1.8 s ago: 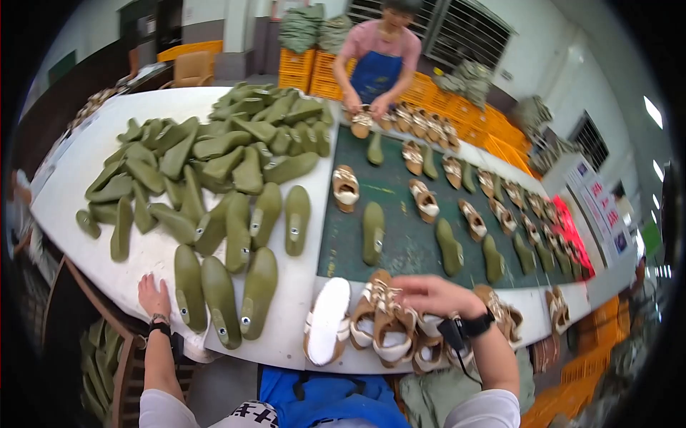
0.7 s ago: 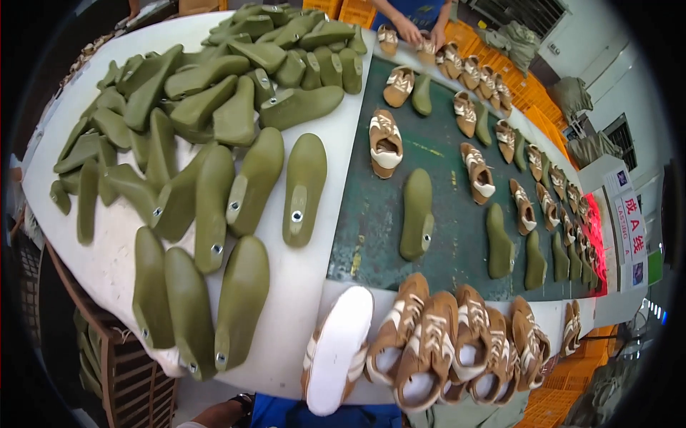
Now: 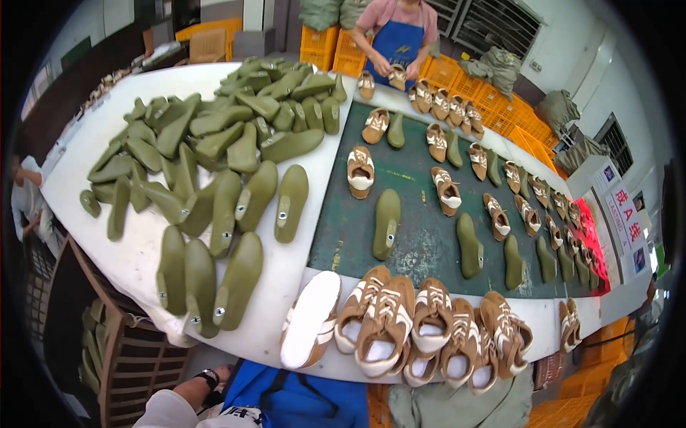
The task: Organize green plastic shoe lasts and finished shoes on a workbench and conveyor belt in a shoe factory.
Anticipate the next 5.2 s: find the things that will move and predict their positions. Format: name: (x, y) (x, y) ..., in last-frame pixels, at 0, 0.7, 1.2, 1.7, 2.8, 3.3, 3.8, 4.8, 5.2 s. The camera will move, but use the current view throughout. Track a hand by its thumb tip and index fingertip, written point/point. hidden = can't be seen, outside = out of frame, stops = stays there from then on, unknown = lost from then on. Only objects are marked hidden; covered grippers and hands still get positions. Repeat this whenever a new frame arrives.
left hand: (237, 369)/(238, 369) (252, 327)/(255, 317) (256, 298)/(258, 289) (250, 312)/(249, 293) (245, 287)/(242, 271) (247, 288)/(243, 272) (247, 288)/(244, 273) (251, 295)/(248, 282) (300, 211)/(302, 192)
right hand: (376, 395)/(377, 394) (341, 371)/(342, 359) (339, 359)/(340, 355) (329, 357)/(329, 356) (318, 353)/(324, 350) (321, 352)/(324, 350) (322, 348)/(326, 346) (327, 355)/(332, 359) (327, 356)/(330, 358)

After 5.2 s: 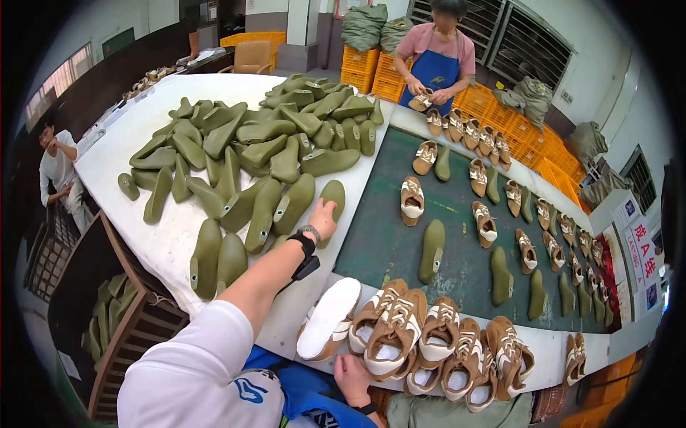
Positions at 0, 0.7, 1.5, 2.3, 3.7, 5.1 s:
green plastic shoe last: (331, 205) (369, 232) (368, 237) (373, 243) stops
brown and white sneaker: (328, 319) (328, 319) (328, 319) (339, 320) (337, 306) (349, 316)
left hand: (332, 223)/(336, 206) (366, 245)/(371, 236) (352, 276)/(360, 250) (308, 352)/(327, 314) (312, 339)/(311, 324) (316, 344)/(328, 342)
right hand: (338, 358)/(341, 360) (335, 358)/(339, 361) (338, 357)/(342, 361) (339, 351)/(342, 344) (334, 344)/(340, 333) (351, 347)/(360, 347)

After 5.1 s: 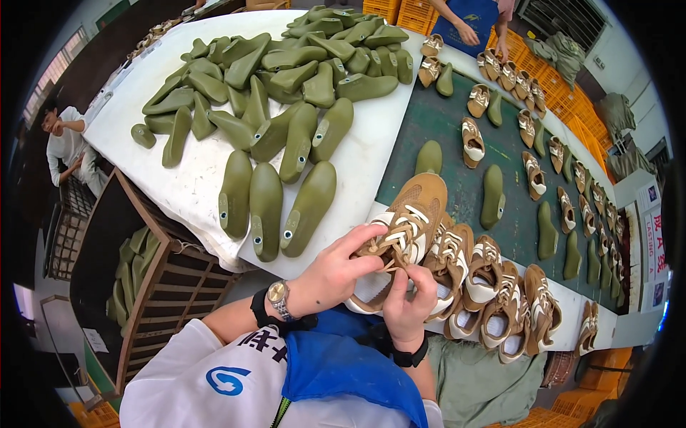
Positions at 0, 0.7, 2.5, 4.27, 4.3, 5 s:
green plastic shoe last: (429, 163) (429, 163) (447, 170) (438, 179) stops
brown and white sneaker: (401, 235) (369, 234) (426, 125) stops
green plastic shoe last: (298, 142) (298, 142) (298, 142) (316, 145) (320, 145) (338, 140)
left hand: (364, 267)/(377, 264) (345, 248)/(354, 216) (435, 211)/(441, 192) (322, 150)/(325, 134) (325, 150)/(328, 135) (364, 150)/(360, 138)
right hand: (398, 270)/(410, 269) (373, 275)/(392, 255) (365, 293)/(366, 290) (370, 285)/(370, 283) stops

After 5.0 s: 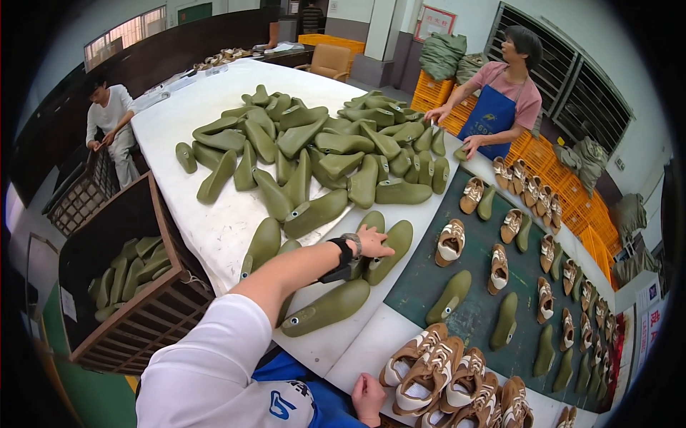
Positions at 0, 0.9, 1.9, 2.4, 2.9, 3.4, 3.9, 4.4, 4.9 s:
green plastic shoe last: (327, 307) (327, 307) (349, 314) (356, 315) (363, 313) (362, 311) (365, 315) stops
green plastic shoe last: (287, 257) (287, 257) (327, 310) (326, 312) (332, 314) (327, 311) stops
green plastic shoe last: (262, 247) (262, 247) (260, 254) (300, 281) (308, 283) stops
green plastic shoe last: (273, 196) (273, 196) (273, 196) (273, 196) (278, 200) (278, 240) (292, 260) stops
green plastic shoe last: (299, 179) (299, 179) (299, 179) (299, 179) (299, 179) (299, 179) (299, 184) (300, 195) (309, 203)
left hand: (387, 253)/(386, 239) (315, 263)/(322, 240) (262, 268)/(259, 245) (290, 310)/(295, 280) (268, 193)/(279, 182) (293, 241)/(271, 237) (304, 204)/(291, 192) (312, 218)/(301, 183) (311, 221)/(311, 195)
right hand: (361, 378)/(362, 376) (362, 375)/(363, 373) (316, 332)/(328, 314) (312, 331)/(323, 315) (318, 331)/(332, 319) (314, 326)/(328, 315) stops

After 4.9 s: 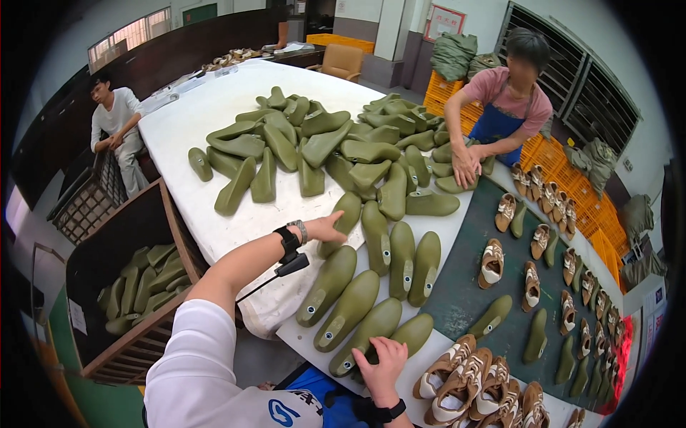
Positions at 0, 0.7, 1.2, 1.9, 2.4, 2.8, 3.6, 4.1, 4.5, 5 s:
green plastic shoe last: (424, 269) (424, 269) (424, 269) (424, 269) (424, 269) (424, 269) (425, 265) (454, 289) (457, 292) (457, 295)
green plastic shoe last: (341, 221) (312, 221) stops
green plastic shoe last: (311, 174) (308, 185) (372, 175) stops
green plastic shoe last: (392, 193) (392, 193) (392, 193) (394, 189) (387, 205) (386, 213) (388, 222) stops
left hand: (342, 239)/(339, 210) (311, 190)/(306, 192) (362, 170)/(374, 176) (400, 213)/(392, 185) (380, 231)/(383, 205) (377, 249)/(380, 228) (254, 253)/(250, 241) (247, 257)/(244, 242) (249, 254)/(247, 239) (249, 251)/(245, 239)

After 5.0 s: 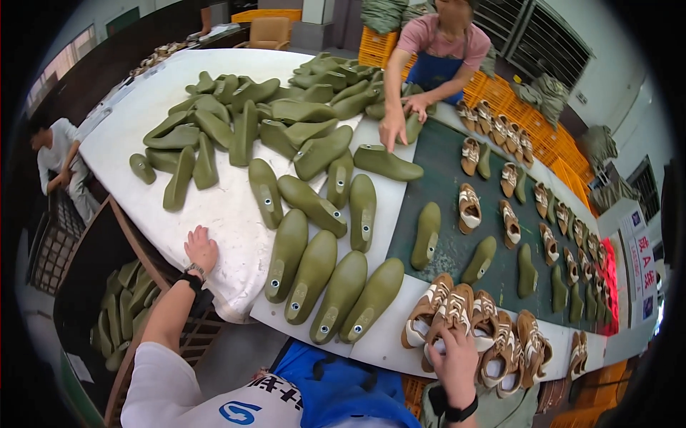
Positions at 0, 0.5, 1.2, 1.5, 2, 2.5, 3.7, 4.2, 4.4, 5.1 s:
brown and white sneaker: (450, 319) (453, 328) (419, 193) (422, 174) (425, 181) stops
left hand: (211, 241)/(204, 230) (214, 242)/(206, 230) (208, 249)/(200, 236) (207, 248)/(201, 235) (209, 248)/(201, 235) (220, 242)/(211, 231) (303, 286)/(298, 270) unknown
right hand: (430, 352)/(442, 335) (449, 360)/(458, 353) (414, 198)/(419, 196) (421, 203)/(429, 185) (420, 240)/(433, 230) (396, 308)/(396, 278) (356, 299)/(358, 293) stops

